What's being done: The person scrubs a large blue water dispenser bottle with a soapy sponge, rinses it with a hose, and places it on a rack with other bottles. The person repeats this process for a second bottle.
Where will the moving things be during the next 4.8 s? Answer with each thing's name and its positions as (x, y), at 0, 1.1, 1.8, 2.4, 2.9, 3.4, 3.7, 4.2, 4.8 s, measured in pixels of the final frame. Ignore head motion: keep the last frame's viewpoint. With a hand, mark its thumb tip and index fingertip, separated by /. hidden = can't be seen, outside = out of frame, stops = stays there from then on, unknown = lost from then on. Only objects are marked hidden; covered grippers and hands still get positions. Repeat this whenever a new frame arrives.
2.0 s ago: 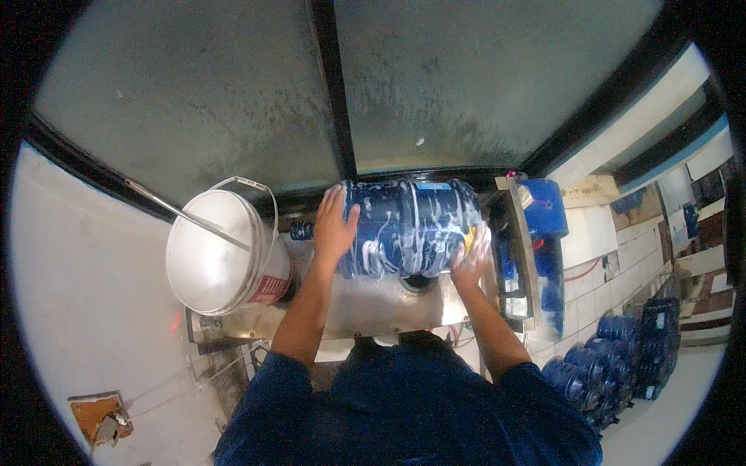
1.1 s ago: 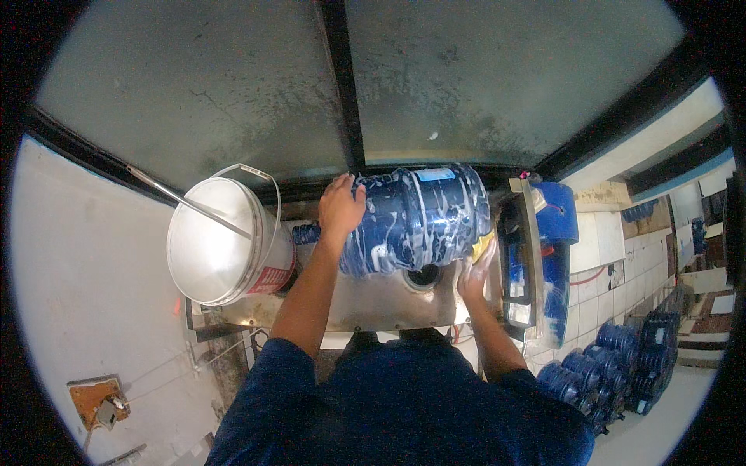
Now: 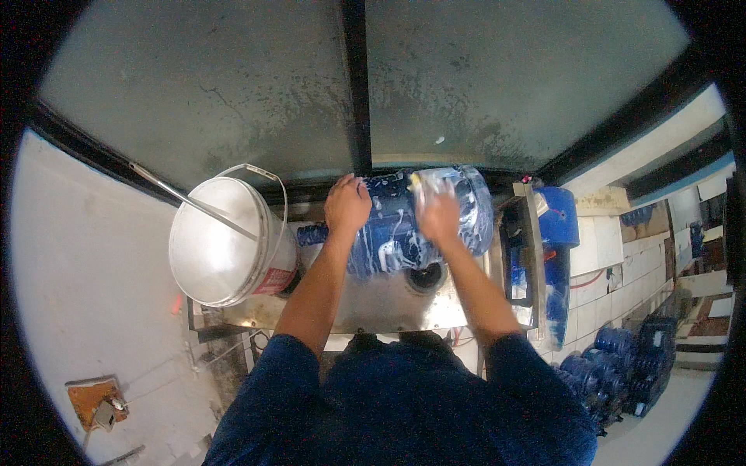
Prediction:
large blue water bottle: (408, 221) (412, 221) (413, 222) (410, 225) (410, 224) (407, 223) (414, 236) (410, 241) (416, 244)
yellow soapy sponge: (423, 186) hidden (400, 250) (414, 213) (474, 176) (480, 199) (440, 175) hidden hidden
left hand: (364, 186)/(359, 179) (353, 175)/(359, 180) (363, 172)/(354, 174) (359, 189)/(349, 178) (358, 187)/(347, 177) (360, 197)/(343, 184) (366, 214)/(349, 195) (368, 229)/(352, 209) (359, 226)/(355, 207)
right hand: (423, 195)/(429, 179) (360, 202)/(367, 189) (395, 254)/(400, 228) (410, 221)/(413, 200) (463, 178)/(470, 165) (472, 196)/(488, 189) (430, 175)/(442, 172) (424, 180)/(431, 178) (387, 201)/(395, 193)

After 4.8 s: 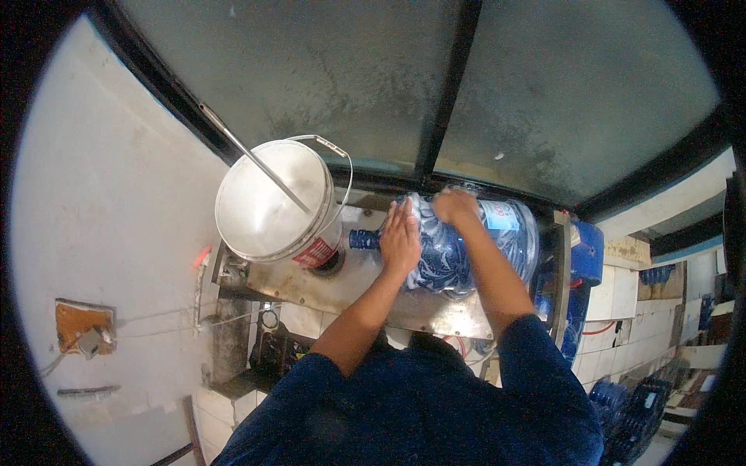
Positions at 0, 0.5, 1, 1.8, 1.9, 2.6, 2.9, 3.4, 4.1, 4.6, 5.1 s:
large blue water bottle: (459, 245) (459, 245) (454, 245) (452, 237) (450, 236) (450, 235) (448, 234) (445, 235) (446, 231) (447, 228) (451, 234)
yellow soapy sponge: hidden (426, 224) (428, 241) (418, 230) (426, 238) (469, 243) (457, 198) (466, 198) (520, 235) (511, 245) (502, 184)
left hand: (412, 216)/(408, 199) (412, 243)/(389, 216) (371, 281)/(367, 276) (412, 183)/(401, 181) (414, 182)/(402, 183) (422, 196)/(402, 185) (416, 190)/(397, 182) (416, 195)/(399, 185) (414, 195)/(399, 187) (412, 190)/(396, 187) (415, 202)/(402, 194)
right hand: (437, 202)/(444, 196) (414, 223)/(418, 203) (419, 249)/(417, 228) (408, 236)/(410, 217) (417, 243)/(417, 221) (456, 240)/(462, 220) (454, 201)/(460, 191) (458, 199)/(462, 188) (515, 229)/(530, 219) (495, 240)/(506, 222) (495, 183)/(504, 184)

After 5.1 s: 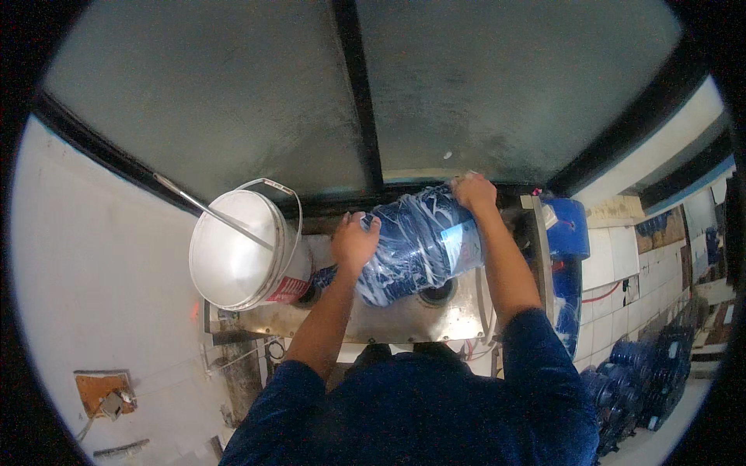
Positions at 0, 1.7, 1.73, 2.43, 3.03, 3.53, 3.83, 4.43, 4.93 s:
yellow soapy sponge: (464, 182) (468, 190) (467, 191) (483, 285) (464, 196) (462, 199) (449, 244) (431, 243) (408, 222)
left hand: (374, 221)/(361, 215) (390, 290)/(354, 266) (393, 293)/(355, 269) (377, 209)/(360, 198) (372, 214)/(360, 203) (373, 212)/(363, 200) (372, 213)/(361, 201) (375, 211)/(365, 203) (375, 203)/(368, 202)
right hand: (456, 182)/(467, 180) (459, 186)/(474, 188) (460, 189)/(476, 190) (472, 279)/(500, 265) (453, 198)/(457, 197) (451, 199)/(465, 195) (437, 248)/(446, 224) (424, 247)/(434, 223) (396, 230)/(408, 210)

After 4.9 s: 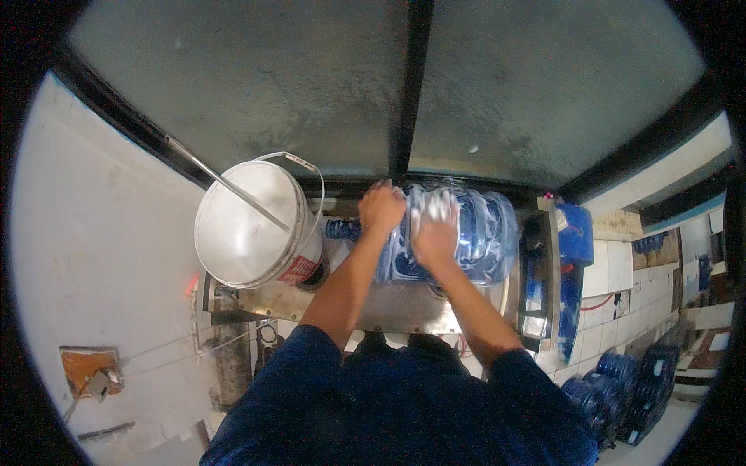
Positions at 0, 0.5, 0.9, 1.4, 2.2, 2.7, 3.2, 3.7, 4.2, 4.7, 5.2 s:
yellow soapy sponge: (429, 211) (427, 210) (426, 209) (418, 234) (484, 233) (490, 243) (493, 185) (499, 286) (494, 192) (509, 216) (493, 275)
left hand: (398, 189)/(389, 188) (385, 175)/(395, 180) (390, 181)/(399, 185) (395, 192)/(392, 187) (401, 199)/(388, 184) (399, 193)/(387, 181) (399, 201)/(387, 185) (397, 200)/(386, 186) (404, 226)/(386, 200) (403, 280)/(377, 265) (397, 187)/(384, 176)
right hand: (417, 217)/(430, 199) (401, 187)/(409, 186) (412, 215)/(420, 196) (406, 244)/(406, 223) (468, 237)/(475, 215) (484, 242)/(495, 224) (485, 184)/(492, 190) (511, 270)/(509, 262) (489, 189)/(502, 191) (495, 211)/(514, 203) (481, 268)/(508, 251)

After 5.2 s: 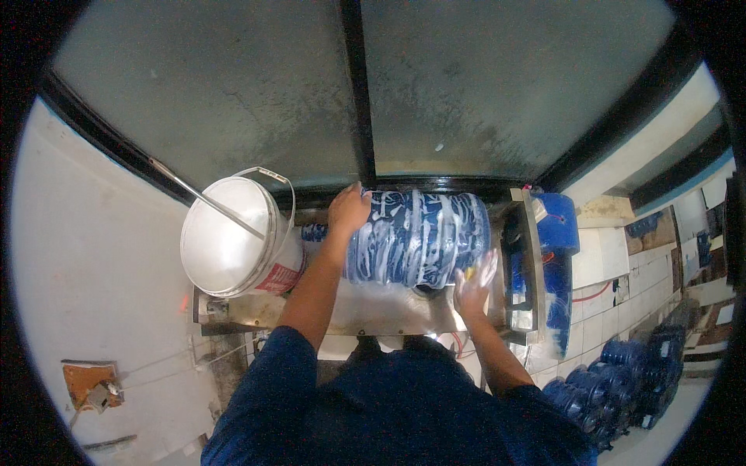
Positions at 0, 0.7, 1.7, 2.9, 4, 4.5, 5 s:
yellow soapy sponge: (471, 273) (474, 216) (381, 210) (448, 195) (473, 209) (467, 280) (417, 190)
left hand: (367, 193)/(354, 183) (360, 199)/(355, 193) (360, 187)/(359, 198) (363, 185)/(360, 194) (372, 291)/(344, 277) (358, 201)/(341, 188) (352, 201)/(341, 193)
right hand: (458, 267)/(484, 247) (458, 218)/(464, 205) (371, 221)/(376, 207) (434, 197)/(446, 196) (464, 207)/(481, 193) (453, 274)/(479, 258) (413, 191)/(420, 189)

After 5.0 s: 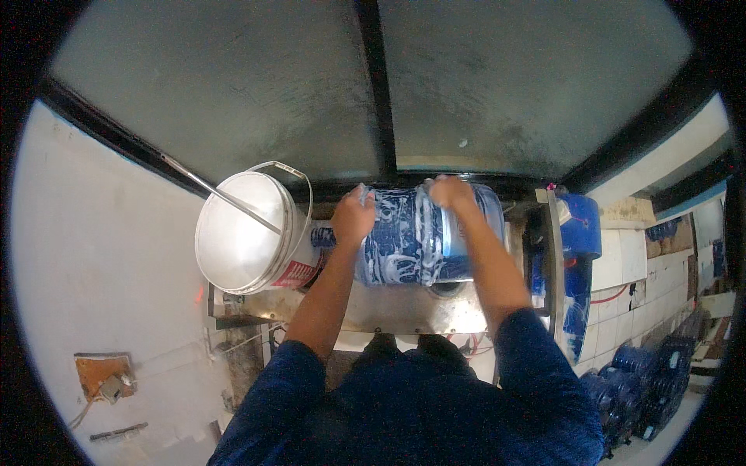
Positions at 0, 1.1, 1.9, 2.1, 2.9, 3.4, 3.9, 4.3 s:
large blue water bottle: (422, 235) (425, 234) (416, 235) (420, 236) (416, 235) (417, 243) (399, 244) (395, 260)
yellow soapy sponge: (437, 184) (419, 194) (488, 269) (501, 284) (499, 210) (496, 203) (488, 189) (434, 219)
left hand: (370, 195)/(359, 188) (375, 189)/(365, 185) (368, 198)/(353, 188) (369, 199)/(356, 188) (372, 210)/(359, 191) (352, 289)/(344, 265) (363, 270)/(343, 246) (411, 175)/(385, 171)
right hand: (433, 186)/(440, 184) (409, 206)/(416, 190) (482, 231)/(473, 233) (496, 249)/(486, 245) (489, 203)/(502, 198) (483, 198)/(500, 188) (469, 183)/(468, 174) (422, 220)/(418, 190)

